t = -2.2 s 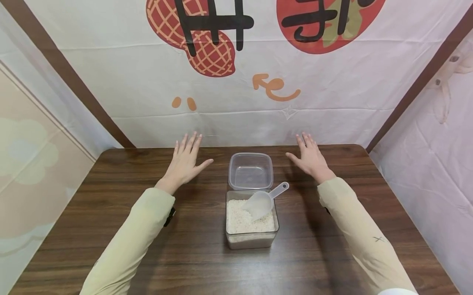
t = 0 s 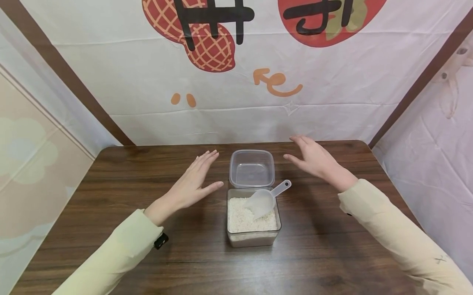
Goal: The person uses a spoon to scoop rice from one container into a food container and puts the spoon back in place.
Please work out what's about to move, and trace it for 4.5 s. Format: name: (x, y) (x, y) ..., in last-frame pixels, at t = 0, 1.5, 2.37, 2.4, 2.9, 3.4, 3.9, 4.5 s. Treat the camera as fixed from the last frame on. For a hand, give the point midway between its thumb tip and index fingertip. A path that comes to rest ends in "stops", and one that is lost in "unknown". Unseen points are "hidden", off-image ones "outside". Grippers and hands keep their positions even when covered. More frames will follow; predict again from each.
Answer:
right hand: (278, 147) (280, 156) (272, 166) (272, 166) (265, 175) (263, 182) (263, 188) (271, 191)

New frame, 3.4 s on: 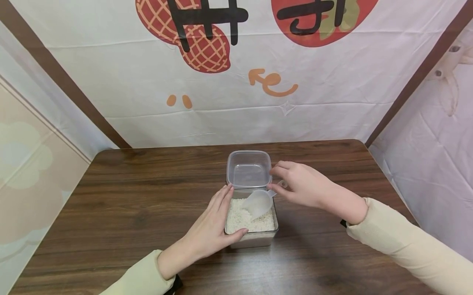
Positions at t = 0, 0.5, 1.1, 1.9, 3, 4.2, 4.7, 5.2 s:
translucent plastic scoop: (263, 201) (263, 200) (262, 201) (263, 197) (268, 190) (261, 197) stops
right hand: (259, 182) (259, 187) (267, 191) (270, 188) (273, 183) (264, 185) (261, 189) (260, 189)

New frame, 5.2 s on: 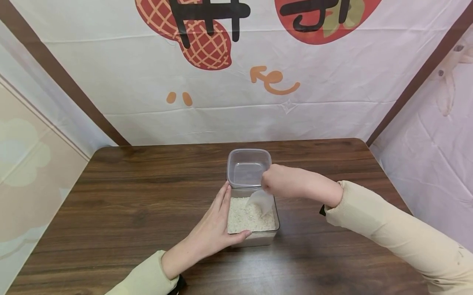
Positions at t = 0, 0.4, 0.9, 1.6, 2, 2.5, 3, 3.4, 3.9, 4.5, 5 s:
translucent plastic scoop: (262, 201) (260, 204) (255, 208) (253, 210) (253, 211) (252, 212) (250, 213) (250, 213) (251, 213) (254, 211) (258, 209)
right hand: (261, 189) (258, 196) (251, 203) (252, 205) (258, 202) (257, 207) (254, 207) (257, 207) (259, 207) (263, 206) (268, 205)

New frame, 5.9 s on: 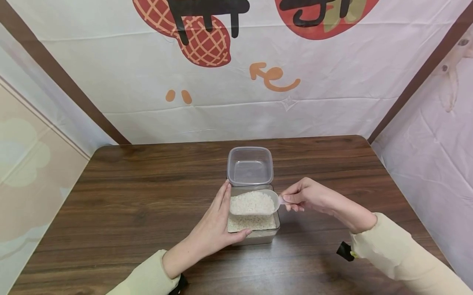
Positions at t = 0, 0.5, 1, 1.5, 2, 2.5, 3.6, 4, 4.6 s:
translucent plastic scoop: (260, 202) (264, 196) (264, 188) (263, 176) (264, 167) (262, 162) stops
right hand: (272, 201) (275, 197) (275, 190) (274, 180) (274, 170) (271, 165) (267, 162) (266, 162) (263, 162)

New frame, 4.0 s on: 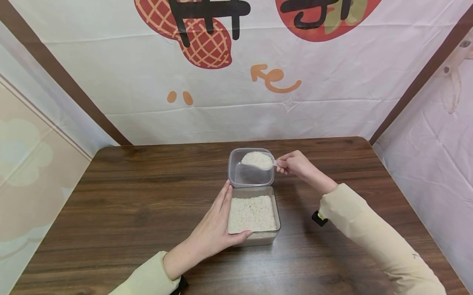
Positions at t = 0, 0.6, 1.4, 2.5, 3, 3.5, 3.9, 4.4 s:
right hand: (267, 163) (264, 163) (261, 162) (264, 158) (270, 159) (274, 162) (280, 163) (283, 165)

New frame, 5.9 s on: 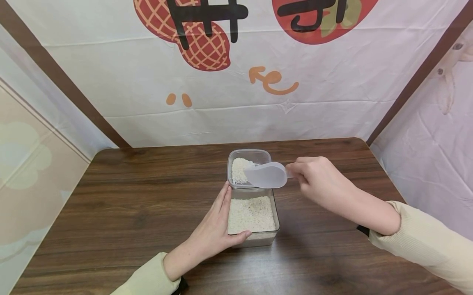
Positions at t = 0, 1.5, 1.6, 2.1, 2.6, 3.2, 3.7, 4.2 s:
translucent plastic scoop: (271, 175) (265, 196) (264, 196) (262, 199) (261, 201) (260, 204) (260, 208) (262, 211)
right hand: (286, 175) (276, 195) (277, 195) (273, 196) stops

